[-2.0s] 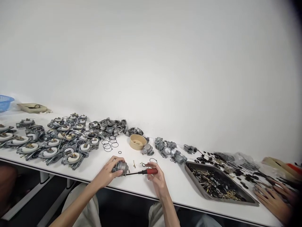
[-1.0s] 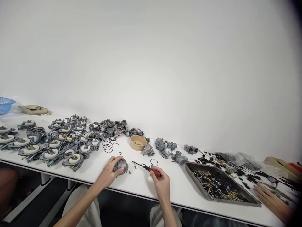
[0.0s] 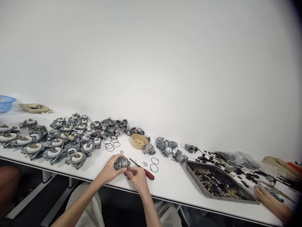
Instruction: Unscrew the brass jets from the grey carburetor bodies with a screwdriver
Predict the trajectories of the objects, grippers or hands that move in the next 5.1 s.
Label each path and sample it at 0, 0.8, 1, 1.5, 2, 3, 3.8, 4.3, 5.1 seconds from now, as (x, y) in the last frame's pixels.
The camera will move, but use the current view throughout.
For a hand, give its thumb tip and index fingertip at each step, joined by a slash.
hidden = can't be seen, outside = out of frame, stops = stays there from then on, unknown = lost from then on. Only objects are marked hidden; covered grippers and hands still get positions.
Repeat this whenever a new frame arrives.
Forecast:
grey carburetor body: (122, 164) (123, 164) (123, 165) (123, 170) (123, 171) (124, 169) (124, 171) stops
left hand: (125, 167)/(124, 157) (125, 170)/(124, 158) (125, 170)/(125, 158) (125, 178)/(126, 165) (122, 176)/(127, 164) (122, 173)/(126, 162) (122, 175)/(126, 165) (123, 175)/(127, 165) (125, 177)/(129, 166)
right hand: (126, 169)/(126, 175) (126, 170)/(126, 178) (129, 169)/(127, 175) (131, 164)/(128, 164) (130, 164)/(127, 165) (146, 175)/(146, 169) (157, 170)/(154, 167) stops

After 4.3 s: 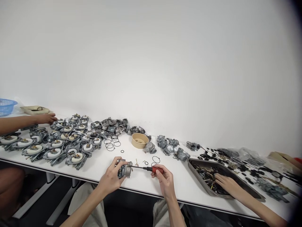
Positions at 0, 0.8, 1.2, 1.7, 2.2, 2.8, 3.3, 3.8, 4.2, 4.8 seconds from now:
red-handled screwdriver: (149, 168) (149, 169) (149, 170) hidden hidden (159, 152) (147, 164) (147, 164) (147, 165) (147, 168)
right hand: (157, 170)/(154, 167) (157, 168)/(154, 167) (155, 169)/(154, 167) (143, 151)/(138, 153) (135, 160)/(128, 159) (166, 143)/(169, 140) (156, 162)/(156, 162) (155, 162)/(154, 162) (154, 163)/(153, 161) (154, 164)/(152, 167)

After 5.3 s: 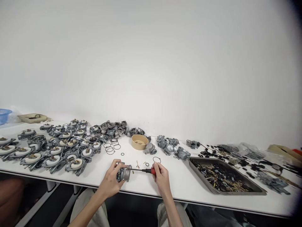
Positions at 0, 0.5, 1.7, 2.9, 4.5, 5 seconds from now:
red-handled screwdriver: (148, 171) (147, 169) (140, 168) (138, 167) (138, 167) (141, 168)
grey carburetor body: (124, 174) (123, 173) (119, 164) (123, 167) stops
left hand: (122, 178)/(126, 168) (121, 178)/(125, 168) (121, 164)/(119, 157) (125, 172)/(123, 159) (125, 173)/(122, 161) (124, 170)/(122, 158)
right hand: (154, 164)/(154, 170) (152, 167)/(152, 168) (143, 170)/(141, 168) (135, 169)/(134, 171) (130, 170)/(133, 173) (147, 171)/(145, 167)

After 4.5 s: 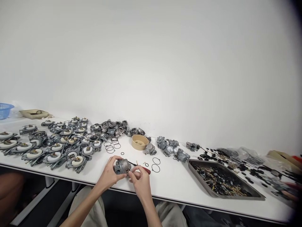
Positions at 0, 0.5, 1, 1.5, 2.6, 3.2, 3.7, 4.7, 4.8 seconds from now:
red-handled screwdriver: (141, 168) (141, 168) (149, 172) (149, 172) (149, 174) (148, 176) stops
right hand: (130, 170)/(132, 173) (147, 171)/(145, 168) (159, 169)/(157, 168) (157, 169)/(155, 168) (155, 169)/(151, 170) (154, 168)/(153, 174) (152, 173)/(152, 172) (154, 170)/(153, 172) (154, 170)/(152, 174)

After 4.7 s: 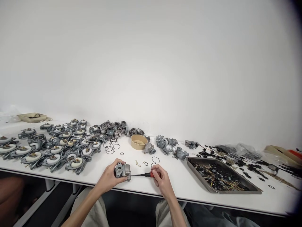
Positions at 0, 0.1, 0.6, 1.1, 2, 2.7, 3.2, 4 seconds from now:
red-handled screwdriver: (147, 175) (147, 175) (148, 175) (147, 175) (149, 173) (149, 174) (147, 167) (146, 169)
grey carburetor body: (123, 172) (123, 171) (123, 171) (122, 171) (123, 172) (123, 174) (112, 159) (123, 162)
left hand: (126, 177)/(124, 165) (126, 177)/(124, 165) (126, 176)/(124, 164) (126, 177)/(125, 164) (124, 177)/(124, 164) (125, 175)/(124, 167) (111, 153)/(111, 155) (123, 168)/(127, 159)
right hand: (153, 169)/(152, 171) (153, 168)/(152, 172) (152, 172)/(152, 172) (153, 170)/(152, 173) (154, 171)/(154, 171) (152, 168)/(153, 174) (150, 168)/(150, 166) (149, 172)/(146, 169)

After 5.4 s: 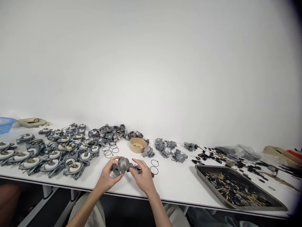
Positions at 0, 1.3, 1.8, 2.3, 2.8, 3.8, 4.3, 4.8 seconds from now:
grey carburetor body: (123, 166) (124, 177) stops
left hand: (122, 174)/(118, 168) (120, 183)/(126, 172) (120, 182)/(126, 171) stops
right hand: (133, 169)/(133, 160) (156, 175)/(154, 172) (155, 176)/(153, 173) (156, 178)/(155, 173) (155, 173)/(154, 171) (153, 175)/(150, 167) (154, 174)/(151, 168) (155, 174)/(150, 170)

